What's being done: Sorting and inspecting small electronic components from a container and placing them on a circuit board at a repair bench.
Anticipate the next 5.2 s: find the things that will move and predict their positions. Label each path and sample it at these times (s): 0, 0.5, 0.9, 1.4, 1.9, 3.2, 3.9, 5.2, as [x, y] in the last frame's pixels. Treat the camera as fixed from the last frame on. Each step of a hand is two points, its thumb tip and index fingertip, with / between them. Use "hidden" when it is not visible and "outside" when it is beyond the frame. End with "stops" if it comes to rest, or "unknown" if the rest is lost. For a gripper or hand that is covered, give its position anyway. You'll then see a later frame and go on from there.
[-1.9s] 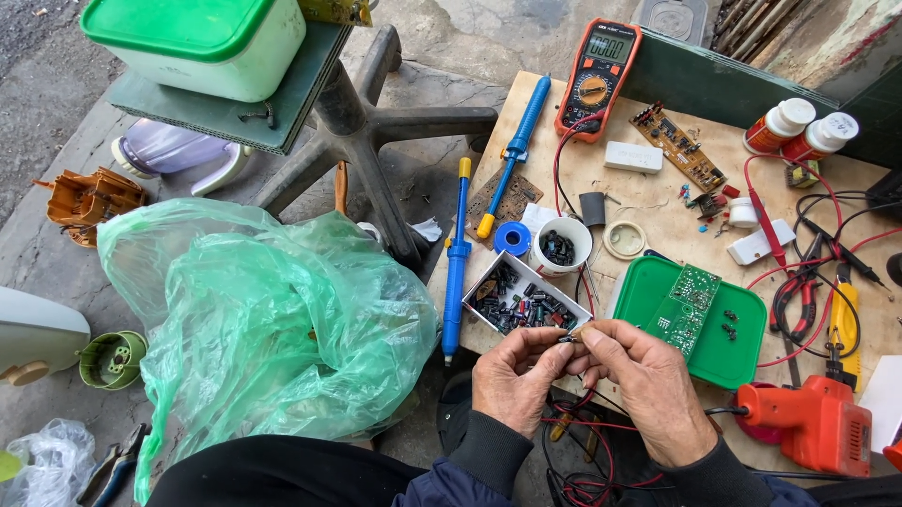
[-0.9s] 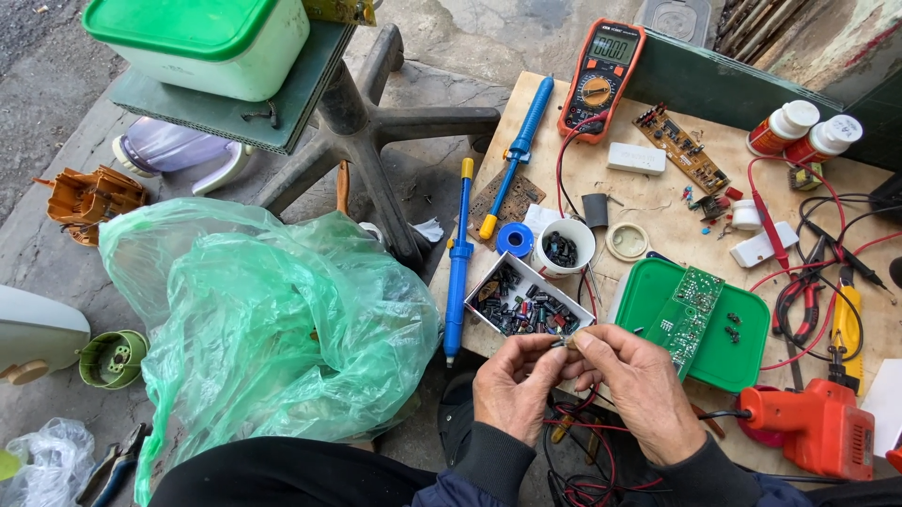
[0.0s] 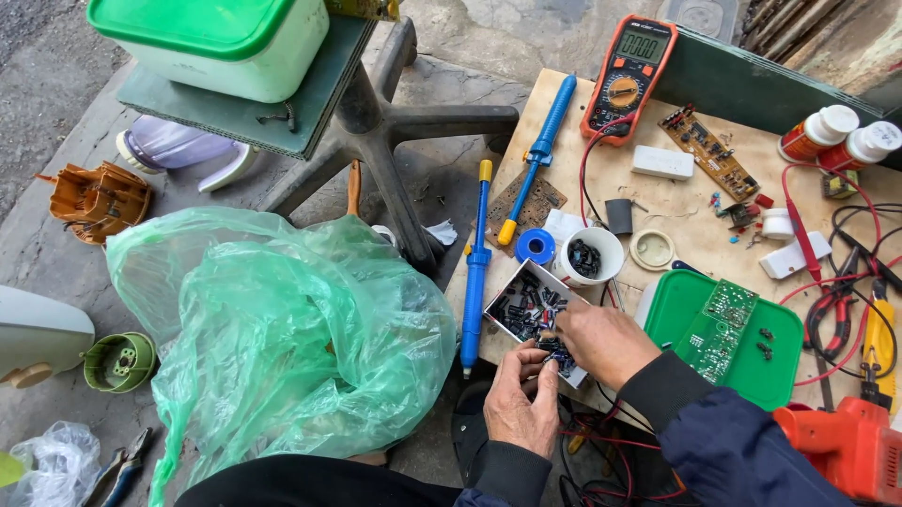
small brown circuit board fragment with components: hidden hidden hidden [568, 356] [591, 365] [583, 368] stops
left hand: [552, 366]/[546, 361] [549, 366]/[544, 358] [540, 362]/[534, 360] [554, 368]/[549, 367] [567, 383]/[563, 377] [580, 380]/[583, 365] [580, 377]/[580, 371] [585, 380]/[584, 376]
right hand: [562, 333]/[575, 336] [521, 297]/[520, 291] [536, 301]/[541, 300] [607, 361]/[597, 343] [619, 368]/[606, 343] [605, 372]/[600, 359] [604, 372]/[595, 359] [611, 369]/[600, 358]

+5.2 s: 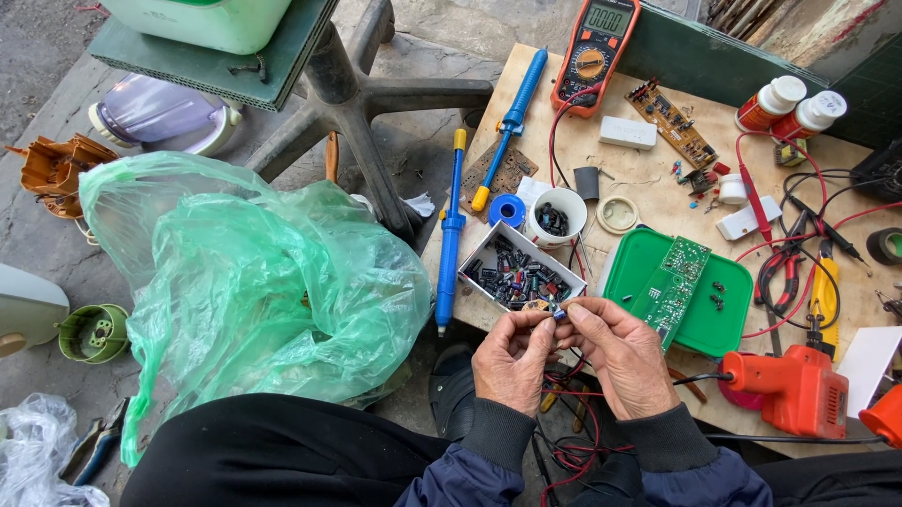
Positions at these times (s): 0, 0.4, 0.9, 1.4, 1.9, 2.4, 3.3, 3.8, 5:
left hand: [551, 323]/[550, 320] [551, 323]/[550, 318] [521, 312]/[523, 317] [518, 314]/[511, 299] [517, 313]/[503, 305] [509, 323]/[499, 307] [566, 324]/[568, 308] [569, 334]/[565, 324] [563, 326]/[561, 317]
right hand: [576, 314]/[567, 307] [571, 316]/[566, 307] [532, 283]/[527, 273] [496, 268]/[494, 271] [483, 258]/[492, 261] [487, 261]/[495, 262] [591, 314]/[583, 309] [591, 323]/[578, 322] [594, 316]/[577, 312]

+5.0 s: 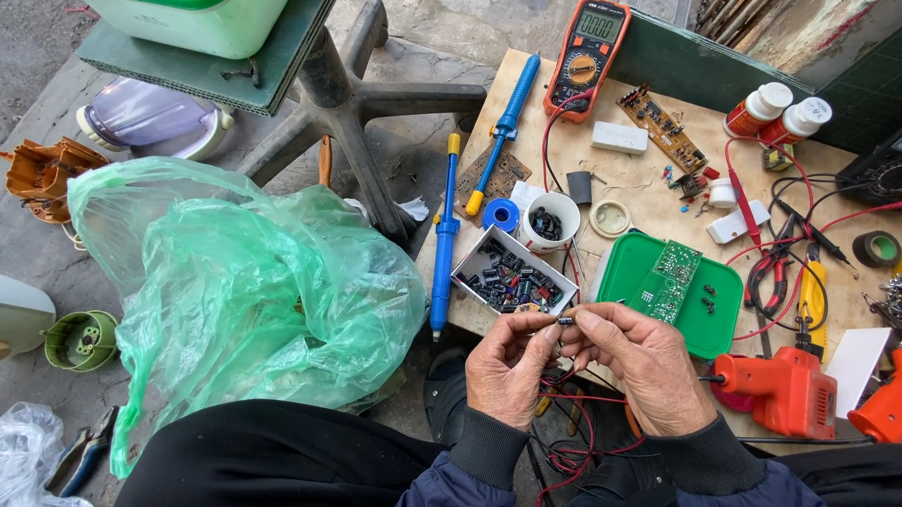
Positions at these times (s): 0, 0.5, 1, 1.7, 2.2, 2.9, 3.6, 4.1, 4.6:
small dark capacitor: hidden hidden hidden hidden hidden [496, 258] [561, 315] [569, 327] [564, 326]
left hand: [554, 331]/[552, 323] [553, 330]/[549, 322] [551, 331]/[548, 322] [522, 322]/[523, 332] [521, 319]/[520, 327] [512, 310]/[515, 313] [548, 332]/[548, 319] [562, 342]/[562, 330] [554, 337]/[552, 335]
right hand: [585, 321]/[568, 317] [581, 323]/[568, 315] [574, 324]/[565, 317] [482, 275]/[478, 274] [496, 264]/[493, 258] [498, 257]/[500, 264] [578, 319]/[573, 308] [580, 319]/[575, 324] [584, 319]/[568, 328]

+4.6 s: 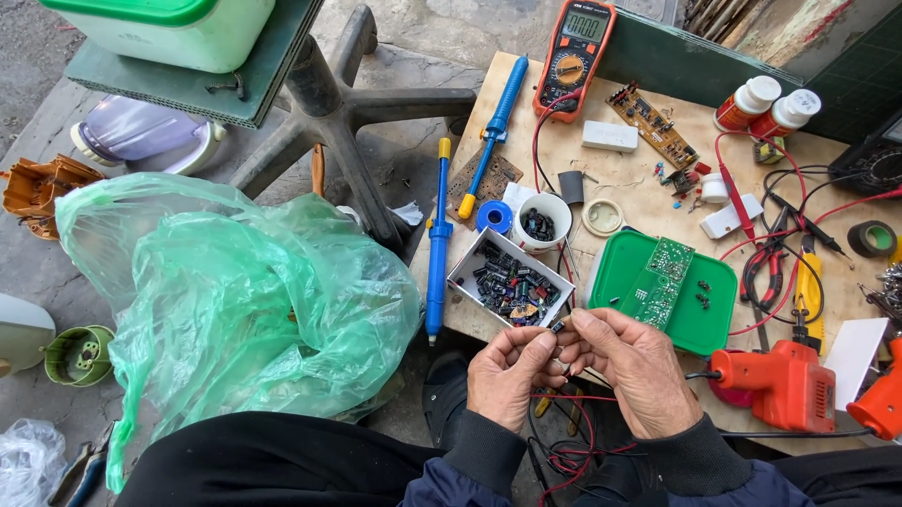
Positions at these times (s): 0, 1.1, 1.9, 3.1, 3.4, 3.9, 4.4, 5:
small dark capacitor: [558, 327] [557, 328] [538, 284] hidden hidden hidden hidden hidden
teal capacitor: hidden hidden hidden hidden hidden hidden [509, 269] [553, 324]
left hand: [549, 338]/[548, 335] [550, 339]/[547, 339] [539, 340]/[539, 342] [536, 343]/[534, 340] [535, 338]/[534, 329] [534, 339]/[533, 337] [507, 307]/[500, 292] [559, 339]/[557, 308]
right hand: [578, 319]/[562, 328] [571, 322]/[562, 327] [542, 289]/[538, 293] [481, 290]/[481, 288] [481, 276]/[474, 280] [487, 292]/[473, 293] [508, 277]/[508, 277] [562, 321]/[547, 315]

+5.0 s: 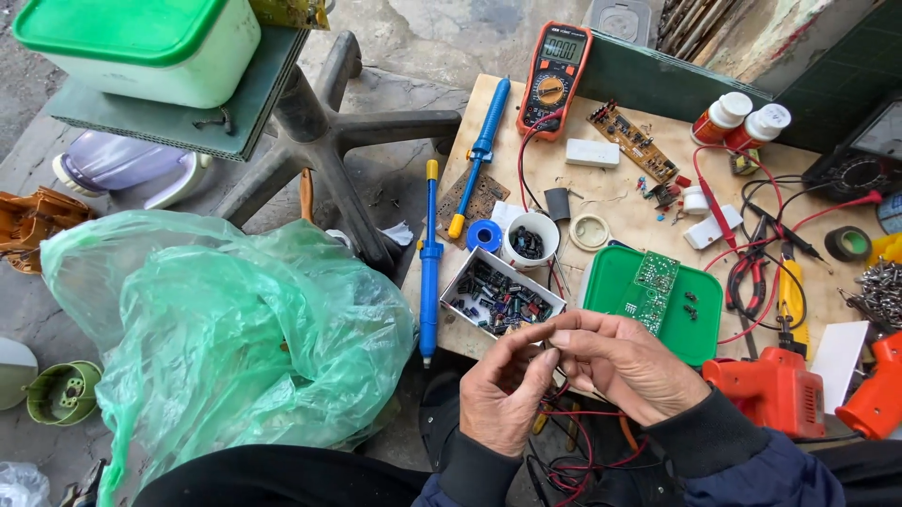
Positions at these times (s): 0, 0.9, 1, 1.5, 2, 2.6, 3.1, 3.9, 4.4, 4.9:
left hand: [554, 358]/[550, 326] [542, 354]/[548, 333] [541, 353]/[548, 335] [543, 353]/[544, 334] [542, 353]/[544, 339] [543, 353]/[544, 342] [515, 332]/[518, 334] [505, 302]/[510, 289] [506, 282]/[510, 267] [513, 334]/[504, 326]
right hand: [555, 339]/[540, 333] [573, 341]/[563, 330] [570, 345]/[555, 329] [563, 347]/[556, 334] [569, 339]/[558, 335] [569, 342]/[558, 336] [552, 337]/[537, 326] [545, 294]/[530, 294] [522, 295]/[518, 285] [542, 318]/[539, 312]

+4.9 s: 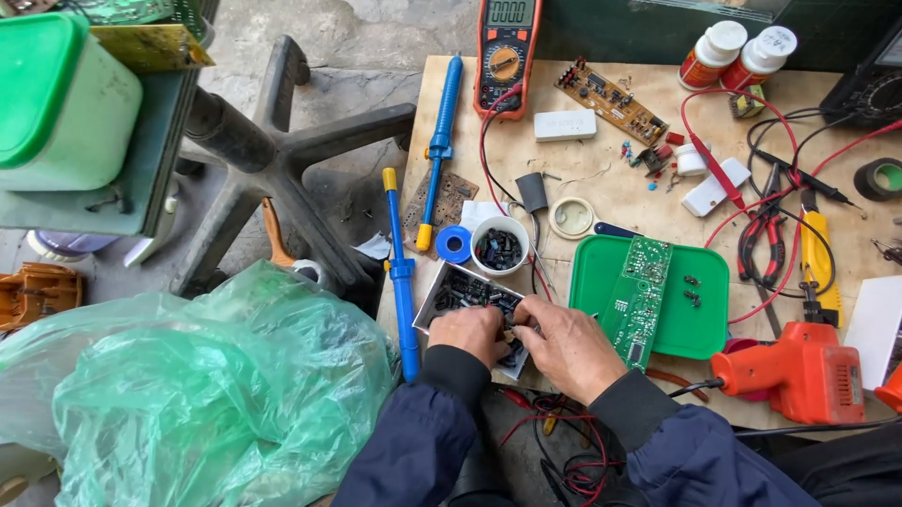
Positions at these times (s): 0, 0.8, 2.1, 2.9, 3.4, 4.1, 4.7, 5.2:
left hand: [503, 345]/[493, 338] [478, 333]/[477, 338] [495, 331]/[491, 323] [508, 378]/[497, 358] [502, 375]/[494, 352] [504, 373]/[498, 354] [506, 370]/[503, 354] [503, 370]/[507, 357]
right hand: [523, 334]/[519, 328] [523, 335]/[511, 326] [523, 334]/[509, 318] [522, 365]/[514, 356] [518, 363]/[511, 350] stops

